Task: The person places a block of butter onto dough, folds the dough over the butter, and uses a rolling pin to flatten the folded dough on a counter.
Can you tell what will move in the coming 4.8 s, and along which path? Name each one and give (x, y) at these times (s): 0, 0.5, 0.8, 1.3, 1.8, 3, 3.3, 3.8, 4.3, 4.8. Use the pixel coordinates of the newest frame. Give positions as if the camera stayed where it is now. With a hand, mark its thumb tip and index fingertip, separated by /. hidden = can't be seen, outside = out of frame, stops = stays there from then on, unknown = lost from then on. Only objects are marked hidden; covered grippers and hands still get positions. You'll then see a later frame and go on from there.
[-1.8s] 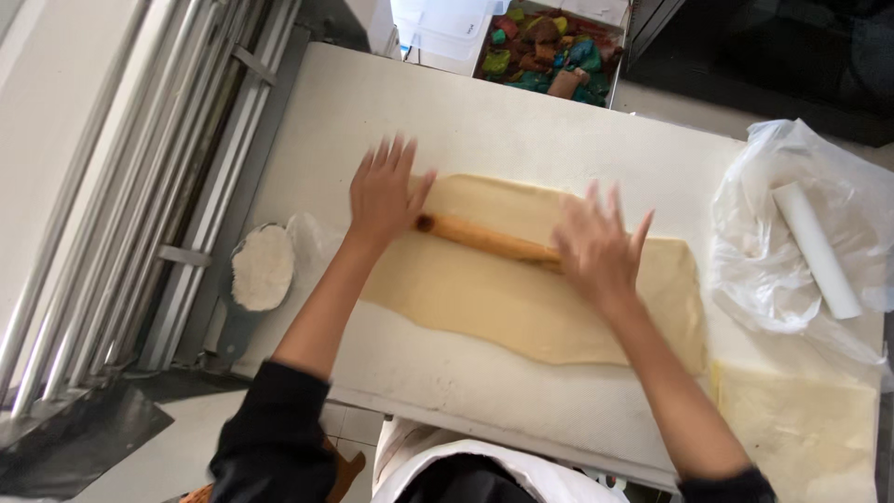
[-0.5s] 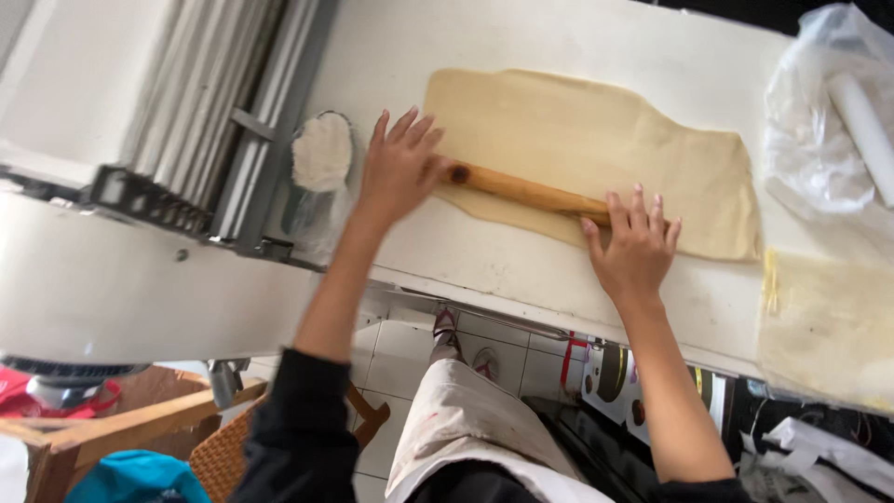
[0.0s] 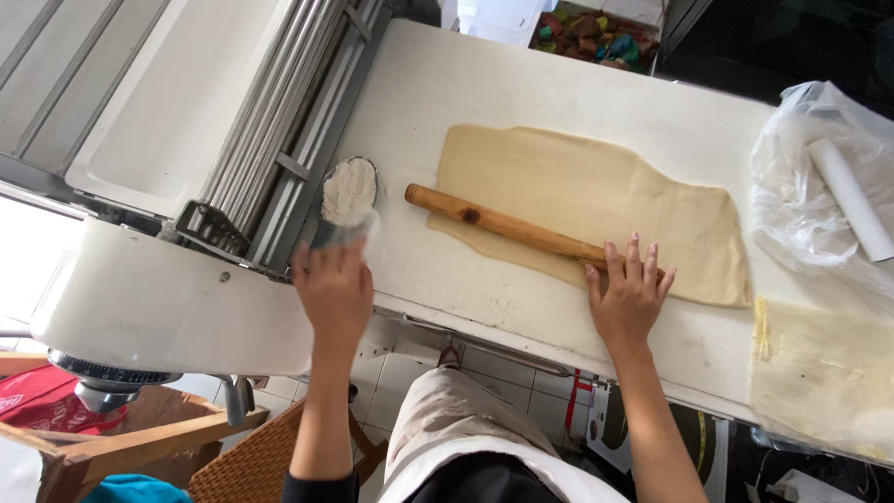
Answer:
wooden rolling pin: (528, 233) (548, 229) (536, 234) (508, 262) (588, 221) (560, 272) (546, 228) (559, 187) (563, 175) (551, 173)
small clear plastic bag: (349, 238) (336, 170) stops
left hand: (361, 265)/(361, 239) (476, 190)/(465, 158) (499, 157)/(492, 110) (472, 259)/(467, 202) (551, 177)/(550, 138) (498, 273)/(504, 243) (496, 234)/(497, 207) (551, 163)/(541, 119) (553, 176)/(543, 124) (532, 165)/(529, 131)
right hand: (589, 268)/(609, 243) (599, 249)/(613, 232) (628, 198)/(642, 177) (575, 294)/(587, 266) (672, 200)/(686, 172) (643, 307)/(663, 280) (642, 265)/(656, 234) (654, 149)/(663, 128) (633, 179)/(643, 146) (611, 199)/(630, 164)

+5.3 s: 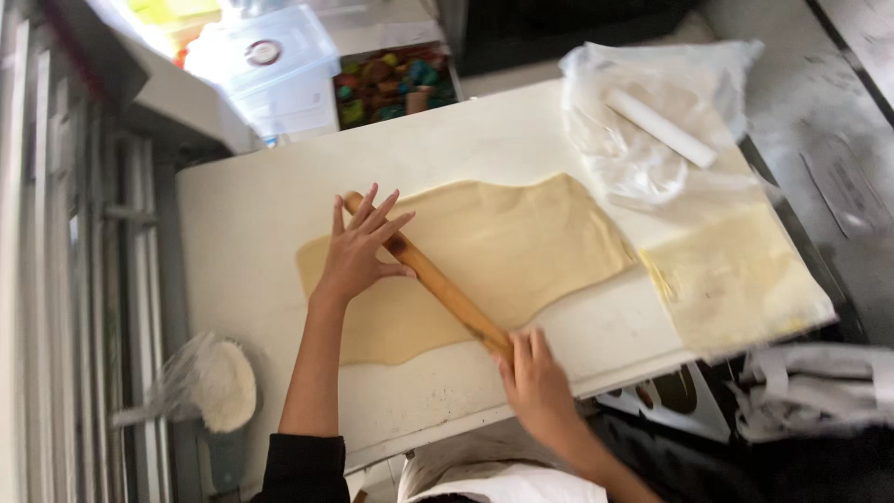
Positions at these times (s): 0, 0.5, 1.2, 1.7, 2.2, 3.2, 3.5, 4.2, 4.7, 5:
wooden rolling pin: (436, 282) (486, 276) (514, 261) (557, 230) (577, 233) (490, 249) (486, 234) (483, 206) (475, 196) (460, 181)
left hand: (414, 280)/(412, 216) (497, 222)/(502, 158) (504, 218)/(525, 163) (598, 151)/(608, 122) (628, 182)/(660, 135) (481, 247)/(453, 201) (469, 222)/(450, 186) (464, 217)/(439, 172) (451, 208)/(431, 165) (421, 147)/(384, 114)
right hand: (498, 358)/(512, 330) (467, 358)/(513, 311) (477, 352)/(516, 303) (591, 285)/(639, 252) (587, 295)/(636, 264) (558, 208)/(553, 172) (557, 208)/(554, 176) (532, 208)/(523, 166) (525, 191)/(517, 155) (499, 140)/(502, 116)

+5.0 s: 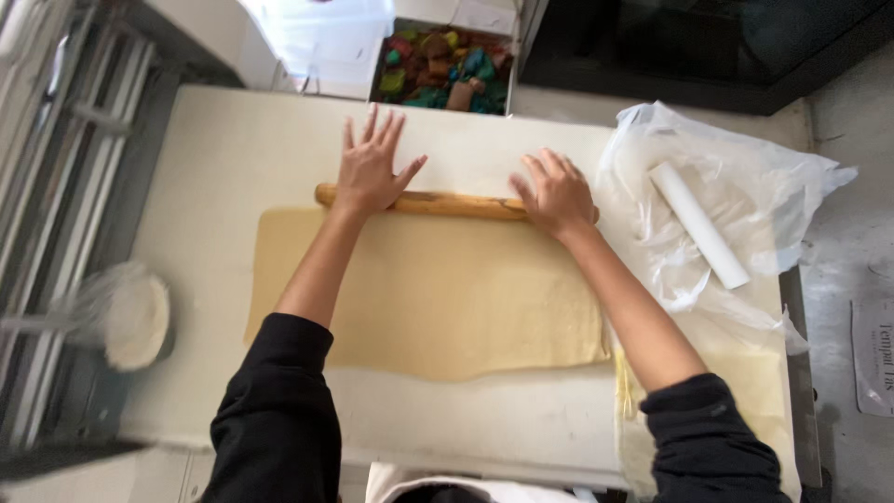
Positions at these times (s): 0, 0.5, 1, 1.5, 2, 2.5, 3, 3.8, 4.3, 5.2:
wooden rolling pin: (455, 205) (359, 314) (349, 230) (359, 204) (335, 274) (305, 376) (383, 422) (765, 386) (561, 370) (561, 370)
sheet of pale yellow dough: (433, 288) (433, 288) (433, 288) (433, 288) (433, 288) (433, 288) (433, 288) (430, 279) (427, 285) (383, 256)
left hand: (426, 158)/(400, 110) (330, 306)/(316, 274) (333, 207)/(310, 161) (330, 149)/(300, 104) (295, 214)/(263, 168) (258, 368)/(242, 343) (302, 373)/(290, 342) (548, 232)/(535, 215) (565, 235)/(533, 229) (376, 271)/(379, 279)
right hand: (510, 178)/(524, 153) (438, 292)/(434, 270) (428, 205)/(429, 165) (439, 154)/(443, 125) (422, 210)/(430, 165) (413, 362)/(421, 315) (466, 393)/(462, 371) (703, 427)/(734, 434) (559, 333)/(614, 310) (238, 417)/(229, 338)

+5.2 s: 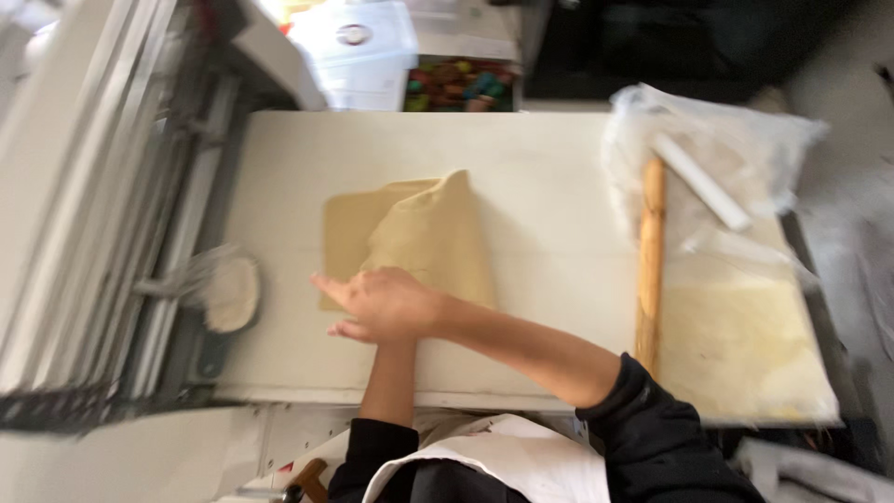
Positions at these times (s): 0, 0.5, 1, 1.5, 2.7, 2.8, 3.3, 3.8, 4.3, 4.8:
sheet of pale yellow dough: (416, 245) (406, 245) (411, 254) (396, 273) (310, 239) (312, 241) (320, 275) (359, 274) (345, 280) (367, 221)
left hand: (417, 244)/(419, 253) (371, 265)/(376, 271) (366, 275)/(372, 279) (369, 246)/(372, 246) (258, 191)/(263, 183) (262, 190)/(267, 182) (291, 253)/(293, 239) (347, 294)/(350, 285) (319, 275)/(319, 262) (383, 209)/(359, 191)
right hand: (335, 331)/(320, 274) (164, 348)/(168, 338) (245, 332)/(222, 338) (404, 231)/(381, 221) (493, 212)/(513, 187) (442, 245)/(455, 212) (411, 202)/(422, 169) (253, 334)/(237, 334) (281, 281)/(266, 275) (552, 225)/(549, 214)

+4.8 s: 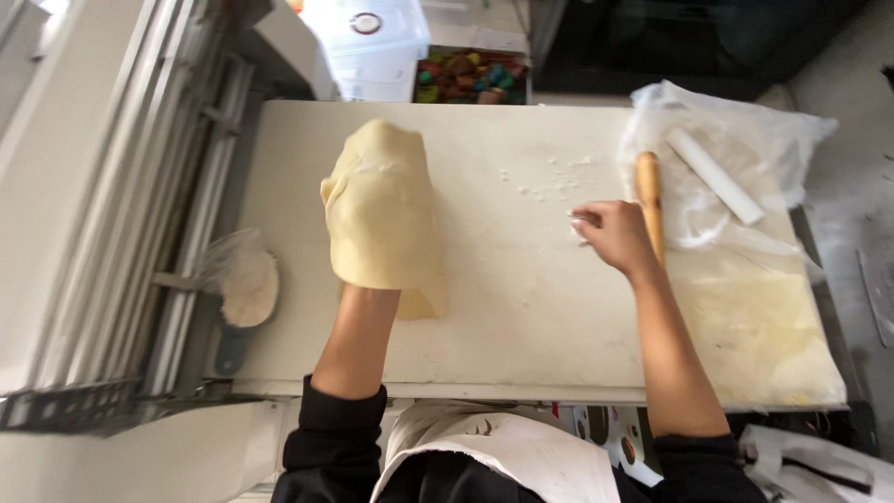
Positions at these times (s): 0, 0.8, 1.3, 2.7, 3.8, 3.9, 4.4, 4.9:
wooden rolling pin: (654, 251) (654, 251) (654, 251) (654, 251) (582, 198) (525, 210) (520, 219) (512, 192)
sheet of pale yellow dough: (383, 212) (488, 250) (482, 248) (487, 238) stops
left hand: (400, 200)/(375, 181) (423, 197)/(384, 180) (365, 241)/(343, 247) (339, 276)/(330, 268) (529, 242)/(516, 192) (515, 228)/(504, 181) (522, 221)/(514, 170) (513, 209)/(518, 163)
right hand: (574, 224)/(571, 213) (666, 222)/(667, 212) (530, 170)/(525, 161) (362, 297)/(351, 258) (612, 270)/(626, 230) (575, 252)/(568, 217) (583, 202)/(589, 174) (571, 200)/(570, 167)

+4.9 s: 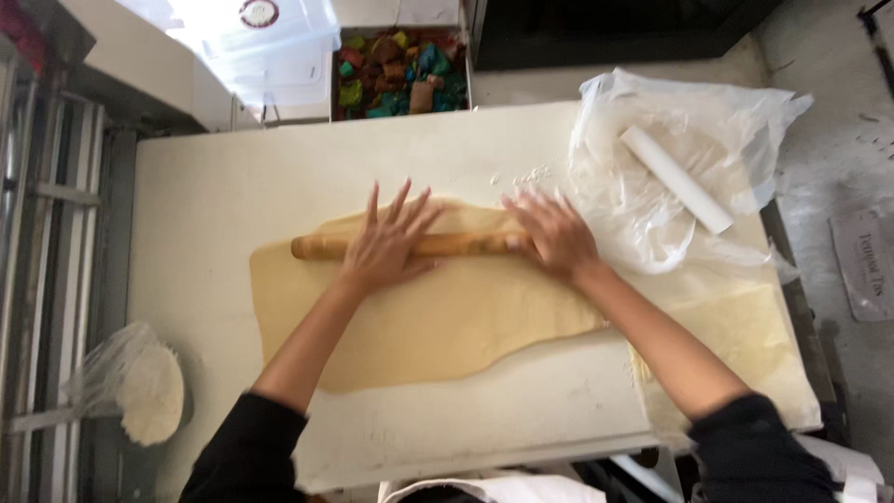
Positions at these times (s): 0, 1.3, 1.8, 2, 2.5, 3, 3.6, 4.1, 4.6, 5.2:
wooden rolling pin: (439, 245) (366, 310) (335, 239) (337, 263) (333, 199) (333, 224) (339, 287) (337, 380) (395, 353) (408, 322)
left hand: (443, 263)/(443, 205) (345, 322)/(327, 287) (298, 225)/(254, 175) (297, 273)/(274, 231) (262, 160)/(223, 128) (264, 192)/(228, 158) (267, 227)/(216, 188) (261, 403)/(218, 384) (331, 376)/(307, 358) (354, 297)/(314, 256)
right hand: (509, 245)/(507, 201) (447, 298)/(435, 262) (399, 184)/(408, 148) (405, 282)/(392, 235) (401, 156)/(400, 128) (381, 188)/(382, 154) (392, 196)/(392, 156) (411, 362)/(408, 322) (492, 304)/(482, 289) (447, 228)/(444, 187)

